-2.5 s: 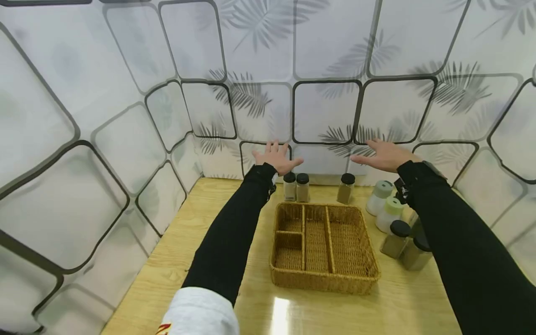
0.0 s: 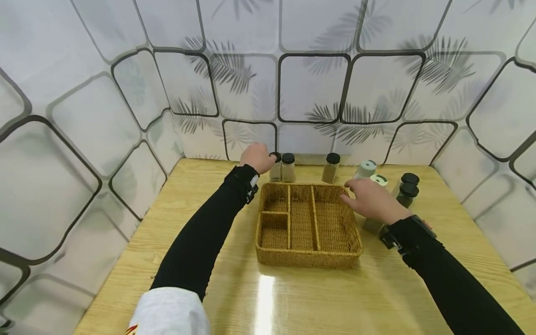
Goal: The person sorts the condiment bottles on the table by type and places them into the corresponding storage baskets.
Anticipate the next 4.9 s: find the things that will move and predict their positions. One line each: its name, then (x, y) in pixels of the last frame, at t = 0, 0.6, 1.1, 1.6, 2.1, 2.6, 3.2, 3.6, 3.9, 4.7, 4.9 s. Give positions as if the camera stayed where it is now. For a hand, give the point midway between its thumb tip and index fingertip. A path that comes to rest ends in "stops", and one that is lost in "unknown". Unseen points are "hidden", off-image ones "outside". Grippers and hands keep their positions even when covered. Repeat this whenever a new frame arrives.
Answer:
right hand: (342, 192) (345, 203) (346, 211) (347, 208) (347, 208) (347, 208) (347, 208) (347, 207) (347, 207) stops

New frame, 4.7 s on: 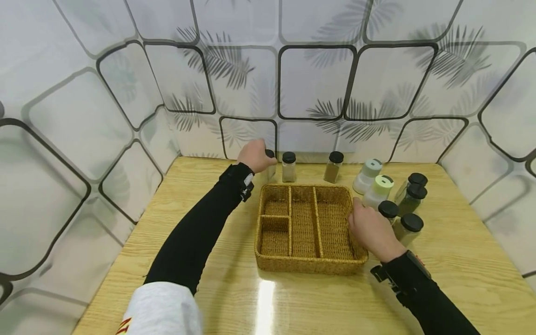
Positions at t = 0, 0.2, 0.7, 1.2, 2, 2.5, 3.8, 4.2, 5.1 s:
black-lidded jar of white seasoning: (270, 167) (267, 163) (268, 161) (274, 161) (276, 176) (280, 186) (280, 196) stops
left hand: (270, 159) (270, 154) (274, 150) (277, 148) (278, 164) (282, 174) (283, 186) (284, 186) (285, 167)

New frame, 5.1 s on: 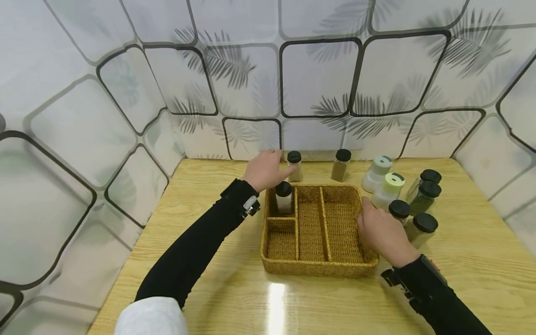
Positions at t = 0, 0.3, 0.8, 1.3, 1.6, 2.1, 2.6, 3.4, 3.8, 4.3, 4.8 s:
black-lidded jar of off-white seasoning: (295, 166) (295, 166) (295, 166) (295, 166) (294, 167) (294, 168) (294, 168) (292, 166) (285, 162) (282, 153) (285, 149)
left hand: (289, 167) (291, 161) (294, 154) (296, 156) (298, 160) (299, 161) (298, 161) (295, 160) (290, 156) (288, 145) (290, 138)

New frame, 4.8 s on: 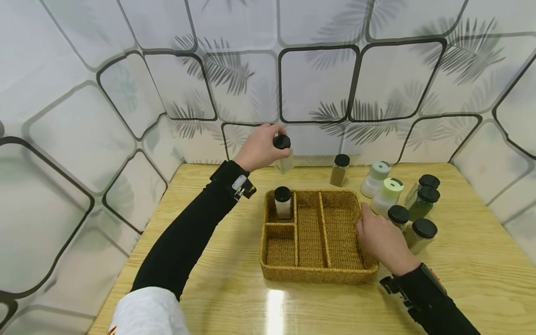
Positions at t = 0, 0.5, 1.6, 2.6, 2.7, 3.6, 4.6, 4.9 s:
black-lidded jar of off-white seasoning: (284, 154) (287, 161) (287, 192) (282, 203) (282, 204) (284, 207) (284, 211) (282, 212)
left hand: (289, 143) (292, 149) (293, 181) (284, 194) (284, 195) (284, 203) (287, 204) (286, 195)

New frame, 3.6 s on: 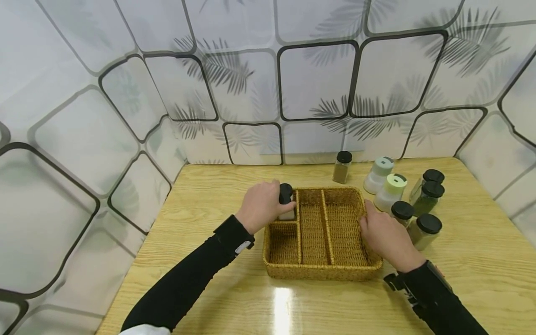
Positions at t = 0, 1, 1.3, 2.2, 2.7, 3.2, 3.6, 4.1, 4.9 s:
left hand: (286, 202) (289, 202) (288, 193) (288, 191) (287, 192) (287, 192) (286, 191) (279, 187) (265, 190)

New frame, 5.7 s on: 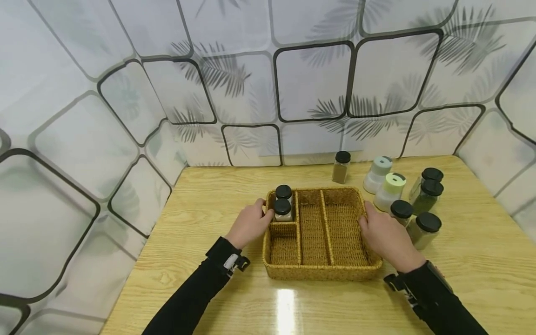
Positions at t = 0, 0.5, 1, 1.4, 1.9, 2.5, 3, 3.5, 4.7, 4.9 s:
right hand: (362, 209) (362, 208) (361, 210) (362, 216) (373, 197) (410, 168) (429, 176) (425, 182) (426, 183) (431, 178)

